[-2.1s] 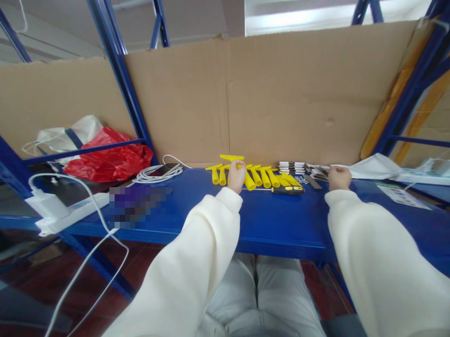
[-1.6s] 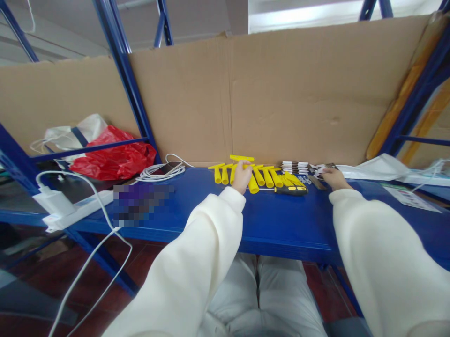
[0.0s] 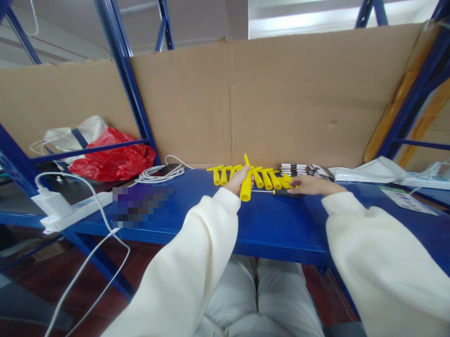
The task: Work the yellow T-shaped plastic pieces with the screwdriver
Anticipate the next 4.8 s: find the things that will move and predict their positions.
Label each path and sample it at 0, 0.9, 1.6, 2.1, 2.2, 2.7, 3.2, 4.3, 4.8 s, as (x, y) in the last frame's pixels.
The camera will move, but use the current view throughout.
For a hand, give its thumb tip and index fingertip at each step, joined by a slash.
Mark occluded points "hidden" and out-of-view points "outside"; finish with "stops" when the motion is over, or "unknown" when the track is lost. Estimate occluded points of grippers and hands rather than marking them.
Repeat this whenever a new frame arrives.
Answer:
yellow T-shaped plastic scraper: (247, 181) (230, 181) (230, 182) (230, 183) (230, 183) (230, 184) stops
black and yellow screwdriver: (280, 192) (289, 177) (291, 170) (291, 172) (291, 173) stops
left hand: (250, 167)/(254, 169) (235, 170)/(237, 171) (237, 171)/(240, 173) (237, 171)/(240, 172) (237, 171)/(240, 172) (237, 171)/(241, 173) (238, 171)/(241, 173) (238, 171)/(242, 173) (236, 168)/(242, 173)
right hand: (288, 190)/(289, 189) (309, 175)/(302, 171) (311, 173)/(307, 168) (311, 175)/(307, 170) (311, 176)/(307, 171) (312, 179)/(308, 176) (308, 175)/(305, 171) (306, 179)/(304, 172) (305, 179)/(306, 173)

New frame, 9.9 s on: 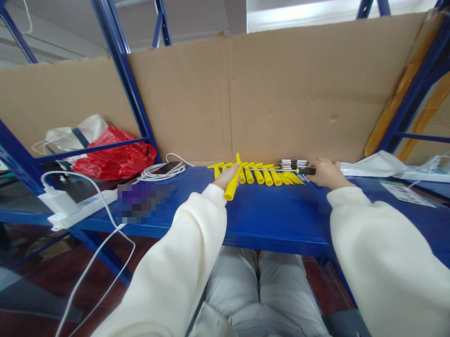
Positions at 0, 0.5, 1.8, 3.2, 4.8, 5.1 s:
yellow T-shaped plastic scraper: (233, 180) (233, 180) (233, 180) (235, 180) hidden (297, 176)
black and yellow screwdriver: (290, 170) (290, 168) (290, 169) (282, 182) (280, 191) (280, 191)
right hand: (306, 173)/(306, 169) (306, 171)/(304, 165) (306, 173)/(305, 170) (298, 183)/(295, 180) (310, 171)/(306, 173) (310, 179)/(306, 183)

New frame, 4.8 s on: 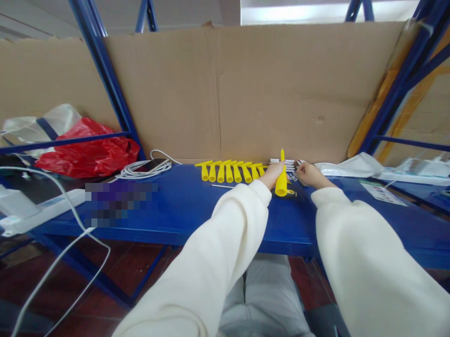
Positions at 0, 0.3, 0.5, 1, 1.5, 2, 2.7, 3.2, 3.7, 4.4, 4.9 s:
yellow T-shaped plastic scraper: hidden (285, 175) (286, 175) (277, 175) (231, 180) (232, 182) stops
black and yellow screwdriver: (266, 191) (266, 191) (266, 191) (266, 191) (266, 191) (266, 191) (267, 192) (271, 172) (280, 168) (282, 163) (282, 163)
right hand: (297, 171)/(294, 173) (297, 179)/(294, 182) (296, 180)/(293, 181) (294, 179)/(290, 176) (293, 181)/(285, 179) (291, 182)/(283, 180) (275, 197)/(275, 194) (286, 172)/(281, 166) (301, 166)/(296, 163) stops

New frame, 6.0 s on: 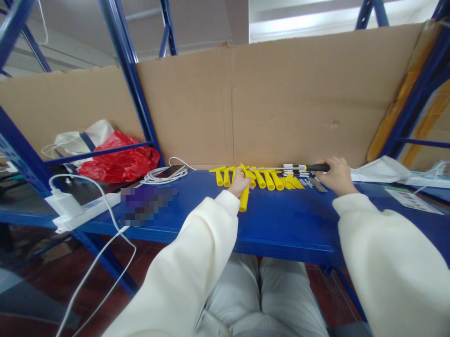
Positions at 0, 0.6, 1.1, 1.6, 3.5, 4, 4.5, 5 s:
right hand: (317, 169)/(313, 167) (318, 168)/(317, 163) (313, 172)/(312, 165) (313, 175)/(313, 168) (310, 181)/(309, 177) (307, 181)/(307, 179) stops

